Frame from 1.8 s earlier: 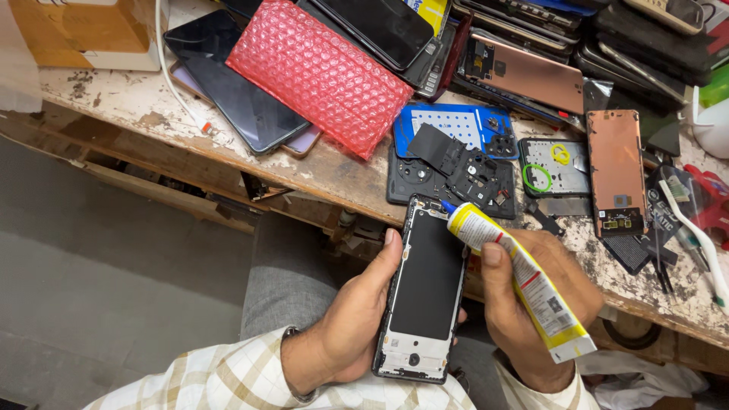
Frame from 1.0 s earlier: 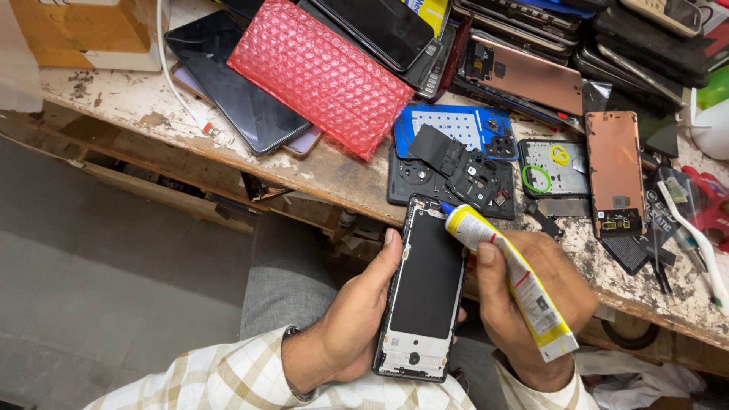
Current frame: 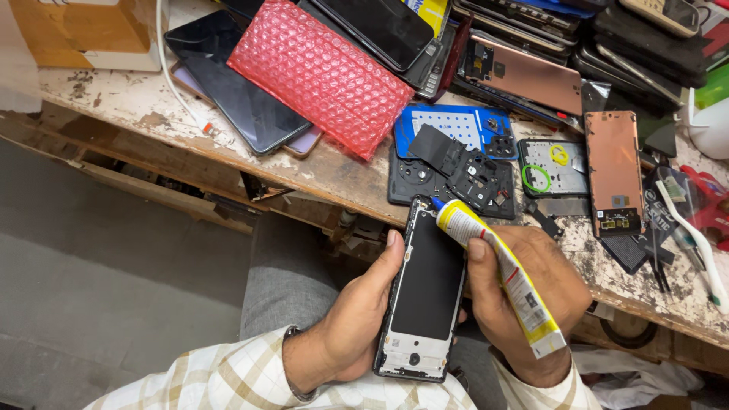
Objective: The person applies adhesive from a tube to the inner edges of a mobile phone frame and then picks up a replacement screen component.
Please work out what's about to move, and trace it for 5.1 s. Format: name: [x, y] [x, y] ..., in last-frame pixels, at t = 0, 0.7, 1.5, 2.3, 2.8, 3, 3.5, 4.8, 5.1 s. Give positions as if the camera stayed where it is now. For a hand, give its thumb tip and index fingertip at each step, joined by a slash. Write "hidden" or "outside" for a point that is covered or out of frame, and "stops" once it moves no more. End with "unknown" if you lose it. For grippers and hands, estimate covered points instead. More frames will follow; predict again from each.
yellow and white adhesive tube with blue nozzle: [505, 271] [512, 276] [521, 288] [589, 297] [577, 306] [576, 306] [577, 304] outside outside
black phone frame with silver inner plate: [423, 289] [421, 288] [424, 287] [402, 258] [414, 269] [416, 269] [413, 270] [322, 184] [325, 203]
left hand: [391, 236]/[457, 265] [394, 242]/[450, 278] [391, 238]/[452, 275] [334, 195]/[448, 217] [340, 195]/[465, 218] [341, 195]/[466, 219] [339, 195]/[462, 225] [253, 160]/[354, 142] [245, 178]/[352, 165]
right hand: [479, 233]/[485, 233] [480, 242]/[485, 247] [482, 255]/[484, 257] [568, 281]/[564, 263] [554, 289]/[551, 269] [552, 288]/[548, 269] [553, 286]/[548, 267] outside outside

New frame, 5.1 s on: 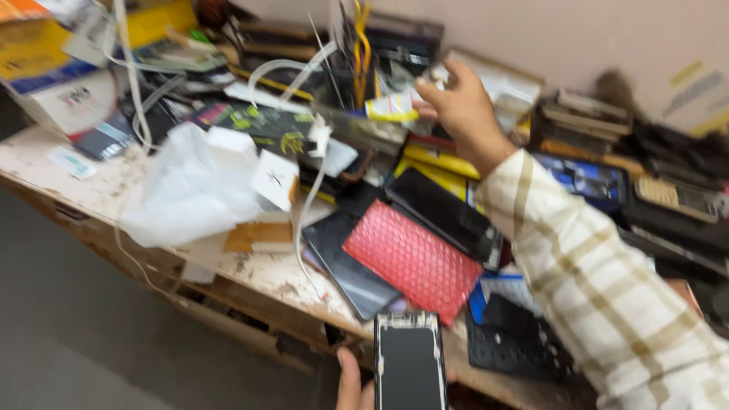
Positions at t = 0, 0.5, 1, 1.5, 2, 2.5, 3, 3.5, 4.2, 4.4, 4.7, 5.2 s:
black phone frame with silver inner plate: [409, 370] [424, 397] outside outside outside outside outside [499, 392] [497, 384] [497, 379] [492, 370] [486, 369]
copper-backed replacement screen with pull tabs: [571, 257] [571, 257] [571, 257] [571, 257] [569, 258] [577, 256] [590, 357] outside outside outside outside outside
left hand: [340, 342]/[431, 334] [353, 349]/[451, 360] [392, 354]/[487, 367] [379, 370]/[475, 379] [383, 367]/[478, 382] [404, 371]/[480, 384] [470, 409]/[502, 409] [472, 403]/outside outside outside outside [478, 409]/outside
right hand: [408, 61]/[436, 34] [671, 233]/[690, 197] [640, 299]/[650, 257] [592, 297]/[589, 234] [591, 302]/[587, 239] [598, 297]/[603, 234] [649, 379]/[611, 289] outside/[548, 383] outside outside outside outside/[666, 401]

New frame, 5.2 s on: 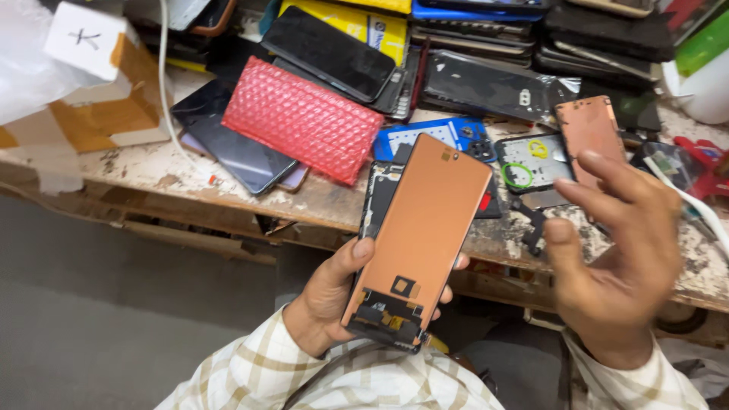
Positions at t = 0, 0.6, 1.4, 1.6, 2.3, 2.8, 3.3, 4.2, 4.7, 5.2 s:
black phone frame with silver inner plate: [380, 205] [373, 208] [383, 228] [378, 234] [375, 235] [390, 234] [393, 249] [387, 251] [387, 256] [390, 235]
copper-backed replacement screen with pull tabs: [419, 239] [414, 235] [424, 248] [422, 247] [419, 251] [433, 251] [553, 251] [542, 266] [535, 268] [555, 248]
left hand: [364, 239]/[447, 235] [361, 236]/[440, 231] [378, 266]/[439, 244] [378, 267]/[435, 246] [379, 276]/[412, 240] [387, 272]/[423, 238] [380, 260]/[433, 230] [322, 212]/[423, 220] [318, 220]/[429, 234] [336, 206]/[415, 194]
right hand: [528, 230]/[542, 193] [513, 309]/[521, 289] [479, 245]/[470, 220] [464, 263]/[465, 212] [459, 271]/[451, 258] [466, 263]/[455, 263] [585, 263]/[546, 244] [609, 279]/[536, 230] [607, 286]/[515, 233] [583, 271]/[564, 218]

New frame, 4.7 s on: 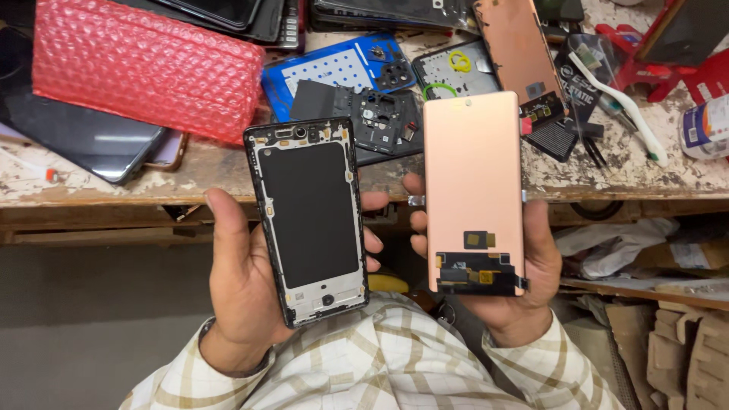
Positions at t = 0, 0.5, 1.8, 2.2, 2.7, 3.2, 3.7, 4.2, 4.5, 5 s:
black phone frame with silver inner plate: [308, 219] [307, 192] [312, 207] [313, 208] [318, 203] [321, 204] [321, 197] [325, 197] [331, 196] [340, 195]
copper-backed replacement screen with pull tabs: [475, 195] [495, 168] [492, 201] [476, 191] [477, 184] [454, 186] [419, 162] [410, 156] [403, 161] [375, 174]
left hand: [207, 193]/[354, 182] [228, 170]/[328, 136] [242, 187]/[337, 155] [244, 193]/[334, 155] [256, 194]/[335, 151] [268, 200]/[338, 162] [307, 218]/[324, 159] [317, 217]/[328, 157] [322, 217]/[332, 157] [331, 219]/[343, 156]
right hand: [548, 200]/[451, 159] [524, 190]/[500, 132] [568, 248]/[466, 165] [540, 217]/[444, 162] [528, 218]/[458, 138] [469, 234]/[450, 151] [384, 251]/[442, 150] [371, 259]/[428, 151] [366, 265]/[419, 149] [361, 262]/[391, 165]

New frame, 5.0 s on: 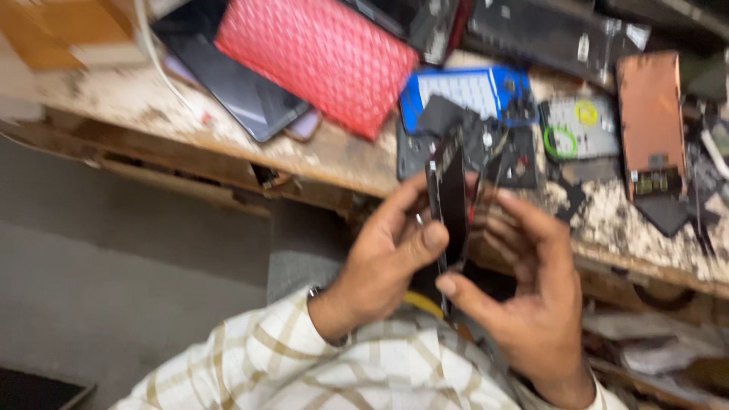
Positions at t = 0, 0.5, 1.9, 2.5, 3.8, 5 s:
black phone frame with silver inner plate: [449, 211] [448, 196] [440, 225] [547, 180] [509, 219] [472, 224]
copper-backed replacement screen with pull tabs: [484, 199] [469, 196] [448, 224] [551, 181] [514, 222] [475, 222]
left hand: [441, 230]/[456, 174] [443, 242]/[454, 171] [419, 267]/[459, 183] [481, 147]/[504, 86] [488, 219]/[502, 165] [398, 176]/[425, 153]
right hand: [443, 279]/[505, 196] [440, 280]/[480, 203] [425, 284]/[457, 213] [498, 240]/[561, 191] [477, 268]/[518, 211] [496, 300]/[574, 219]

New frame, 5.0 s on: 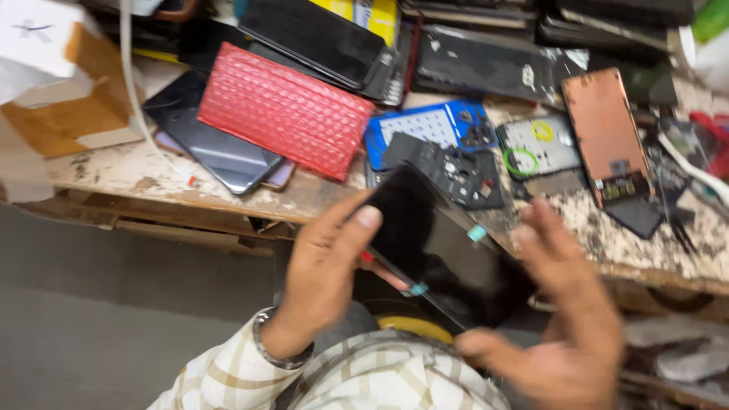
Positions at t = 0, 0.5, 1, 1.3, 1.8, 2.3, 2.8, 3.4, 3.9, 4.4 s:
black phone frame with silver inner plate: [442, 251] [419, 251] [414, 253] [420, 251] [425, 247] [426, 264] [425, 266] [436, 261] [473, 229] [438, 181]
copper-backed replacement screen with pull tabs: [444, 248] [421, 249] [416, 251] [421, 249] [427, 244] [426, 264] [425, 266] [435, 261] [469, 231] hidden
left hand: [367, 214]/[392, 189] [328, 206]/[364, 187] [332, 215]/[360, 190] [344, 217]/[367, 192] [348, 218]/[373, 193] [356, 238]/[381, 209] [354, 241]/[376, 213] [364, 229]/[384, 196] [406, 179]/[403, 152] [443, 217]/[443, 174]
right hand: [467, 321]/[524, 237] [518, 304]/[489, 292] [501, 299]/[489, 284] [497, 291]/[492, 275] [495, 283]/[494, 260] [481, 285]/[476, 265] [479, 288]/[475, 272] [483, 283]/[481, 268] [490, 260]/[506, 252] [424, 251]/[449, 231]

